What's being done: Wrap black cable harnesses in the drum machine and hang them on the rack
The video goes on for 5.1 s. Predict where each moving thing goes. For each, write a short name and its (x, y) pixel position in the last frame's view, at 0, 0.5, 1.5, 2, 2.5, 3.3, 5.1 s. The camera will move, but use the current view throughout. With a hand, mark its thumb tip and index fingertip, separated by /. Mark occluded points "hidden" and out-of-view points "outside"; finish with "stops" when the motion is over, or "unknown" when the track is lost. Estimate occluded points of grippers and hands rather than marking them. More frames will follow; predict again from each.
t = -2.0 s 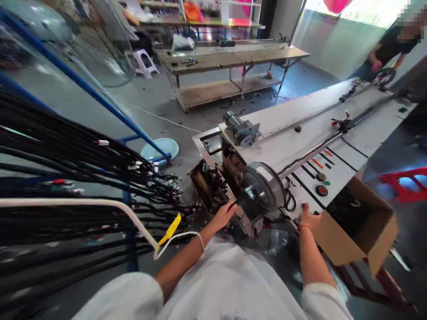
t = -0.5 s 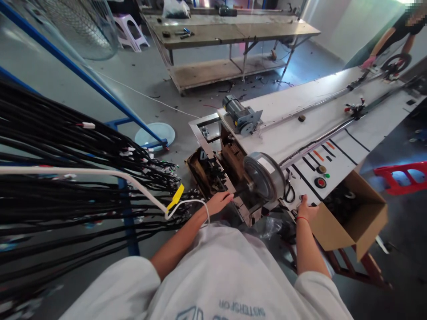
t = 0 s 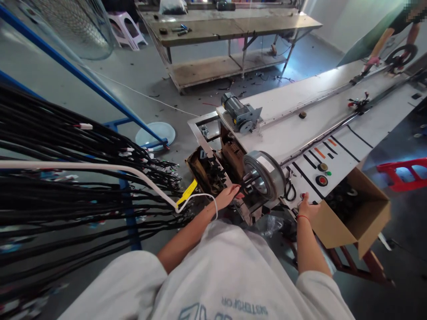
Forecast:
black cable harness: (288, 159) (289, 160) (290, 161) (292, 158) (293, 158) (292, 156) (295, 152)
left hand: (240, 187)/(241, 187) (250, 175)/(233, 160) (230, 205)/(228, 205) (239, 194)/(239, 195) (241, 187)/(239, 196) (228, 200)/(225, 203) (237, 193)/(234, 195)

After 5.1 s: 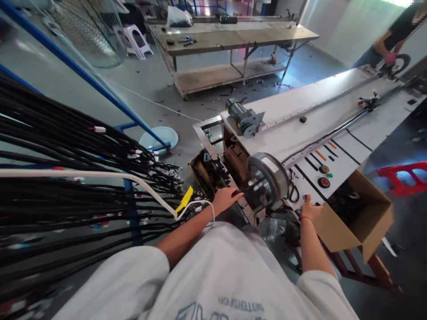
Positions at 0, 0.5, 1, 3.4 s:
black cable harness: (297, 154) (298, 153) (298, 154) (309, 157)
left hand: (242, 194)/(238, 197) (246, 192)/(245, 191) (233, 201)/(233, 199) (257, 190)/(252, 187)

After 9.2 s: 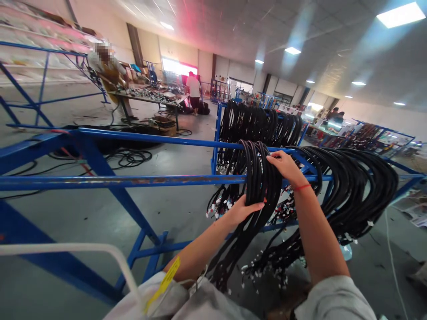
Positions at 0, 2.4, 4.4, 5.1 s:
bunch of black cable harnesses: (256, 182) (240, 194) (240, 194) hidden
black cable harness: hidden (297, 220) outside outside
left hand: (266, 206)/(264, 201) (295, 173)/(306, 175) outside outside
right hand: (269, 159)/(271, 158) outside outside outside

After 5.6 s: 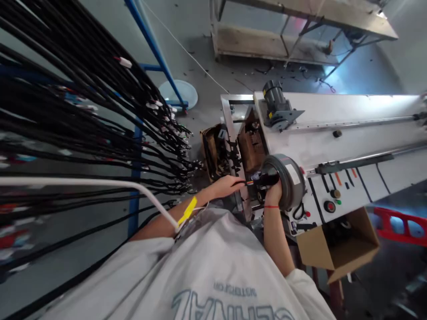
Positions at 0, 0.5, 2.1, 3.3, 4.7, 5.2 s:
black cable harness: (250, 182) (261, 176) (271, 181) (266, 177) (255, 185) (256, 184)
left hand: (244, 183)/(247, 182) (259, 177)/(261, 176) (274, 181)/(271, 182) (272, 184)/(272, 179) (253, 191)/(247, 193) (256, 187)/(248, 193)
right hand: (277, 176)/(271, 173) (265, 185)/(265, 188) (326, 161)/(325, 167) (327, 178)/(325, 173) (308, 212)/(316, 222) (312, 215)/(319, 225)

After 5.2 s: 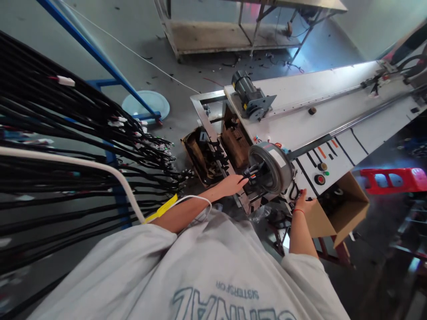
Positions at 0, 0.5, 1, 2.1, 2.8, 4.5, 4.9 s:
black cable harness: (247, 176) (246, 175) (234, 182) (234, 184) (243, 179) stops
left hand: (247, 179)/(241, 187) (246, 179)/(241, 184) (228, 189)/(225, 193) (221, 195)/(216, 196) (235, 184)/(233, 188) (229, 189)/(226, 194) (242, 183)/(239, 187)

